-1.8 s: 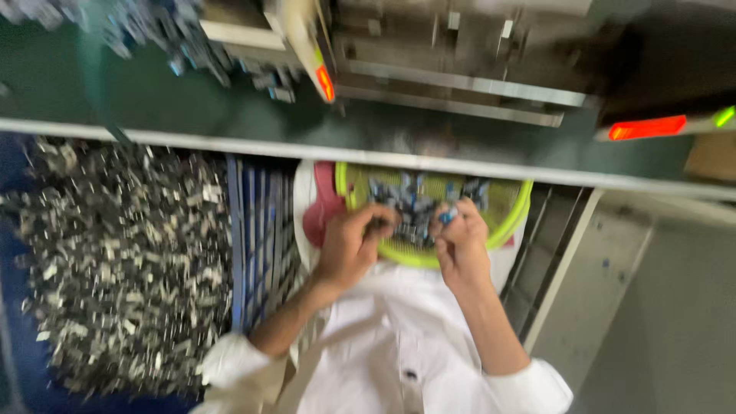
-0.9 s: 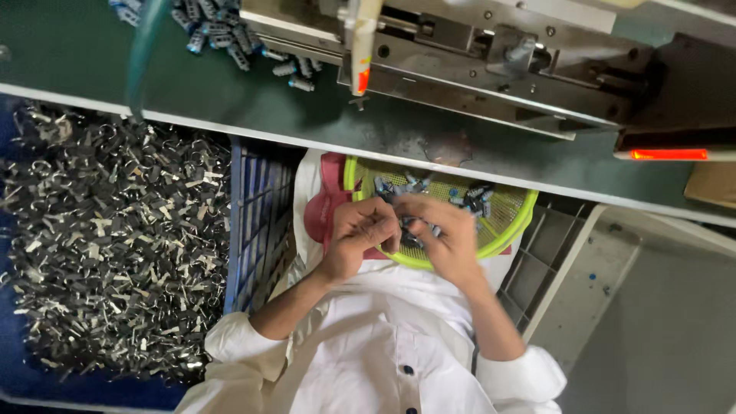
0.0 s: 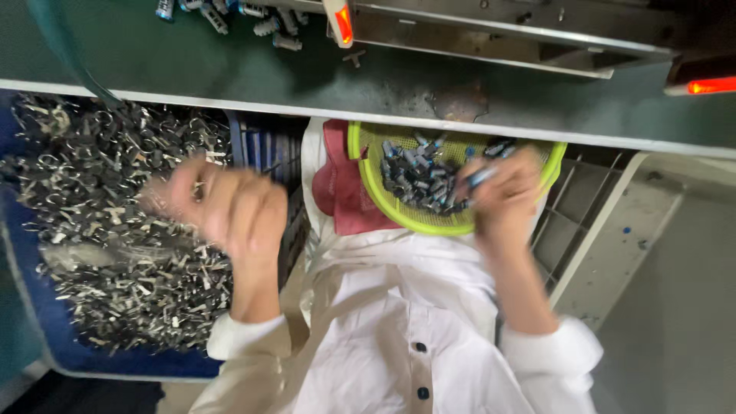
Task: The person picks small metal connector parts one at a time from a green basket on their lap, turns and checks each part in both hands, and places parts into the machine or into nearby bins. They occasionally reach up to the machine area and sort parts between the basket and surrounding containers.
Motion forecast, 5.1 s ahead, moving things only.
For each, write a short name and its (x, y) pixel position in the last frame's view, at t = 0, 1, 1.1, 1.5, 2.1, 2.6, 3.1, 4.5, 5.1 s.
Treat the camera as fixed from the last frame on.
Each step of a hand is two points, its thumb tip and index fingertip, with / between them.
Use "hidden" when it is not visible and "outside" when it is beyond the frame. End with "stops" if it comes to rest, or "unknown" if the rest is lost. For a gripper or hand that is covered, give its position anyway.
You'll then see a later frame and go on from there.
grey connector with blue cap: hidden hidden hidden (436, 205) (459, 202) outside outside hidden hidden
black and silver metal clip: hidden hidden hidden (422, 201) (429, 259) hidden hidden hidden hidden
left hand: (235, 226)/(260, 198) (419, 163)/(422, 154) (419, 174)/(420, 168) (427, 220)/(430, 196) (415, 242)/(429, 238) (375, 219)/(395, 225) (385, 212)/(387, 216) (369, 198)/(369, 194) (422, 178)/(424, 168)

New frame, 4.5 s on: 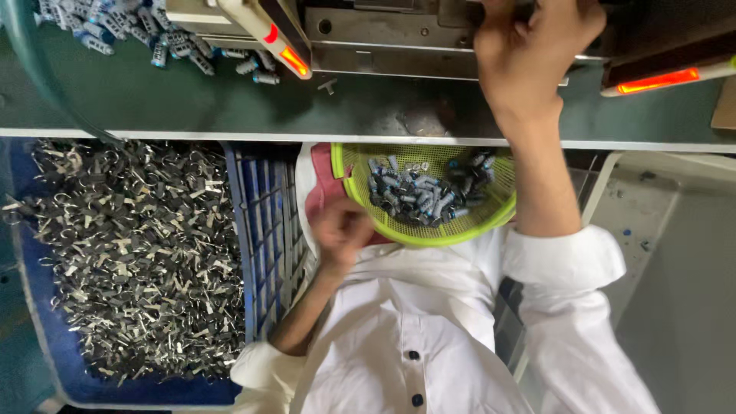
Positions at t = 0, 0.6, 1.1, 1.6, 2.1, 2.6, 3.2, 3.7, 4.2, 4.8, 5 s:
grey connector with blue cap: hidden hidden (441, 212) (460, 189) outside outside outside hidden hidden hidden hidden
grey connector with blue cap: hidden hidden hidden hidden hidden (402, 202) (415, 206) (493, 70) hidden hidden hidden
black and silver metal clip: hidden hidden (412, 215) (390, 210) hidden hidden hidden hidden hidden hidden hidden
left hand: (359, 214)/(360, 210) (412, 192)/(412, 182) (431, 217)/(427, 208) (400, 217)/(394, 207) (386, 209)/(380, 199) (396, 209)/(386, 192) (393, 237)/(396, 230) (196, 115)/(136, 77) outside outside outside

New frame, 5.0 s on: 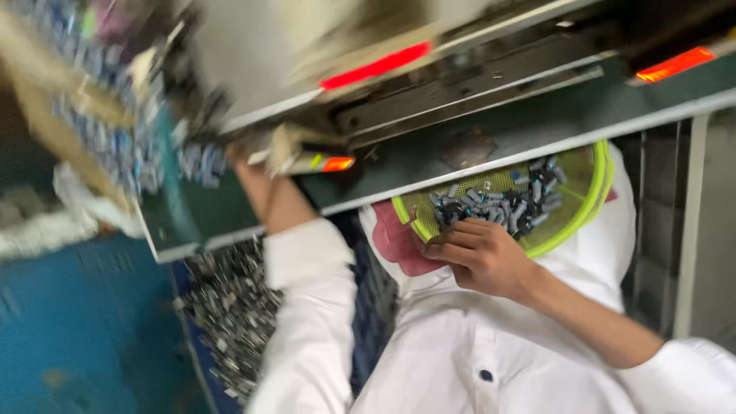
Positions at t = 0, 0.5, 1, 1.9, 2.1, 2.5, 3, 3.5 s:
grey connector with blue cap: hidden (409, 198) (415, 221) (442, 223) (447, 223) (465, 225) (488, 227) (514, 226)
left hand: (236, 98)/(227, 85) (396, 190)/(406, 192) (411, 203)/(407, 200) (431, 201)/(421, 205) (440, 221)/(429, 228) (447, 185)/(438, 192) (469, 199)/(479, 214) (215, 192)/(200, 176)
right hand: (449, 259)/(428, 250) (491, 247)/(476, 245) (486, 247)/(481, 246) (474, 253)/(465, 250) (478, 252)/(468, 248) (473, 247)/(469, 246) (492, 241)/(509, 204) (508, 223)/(520, 214)

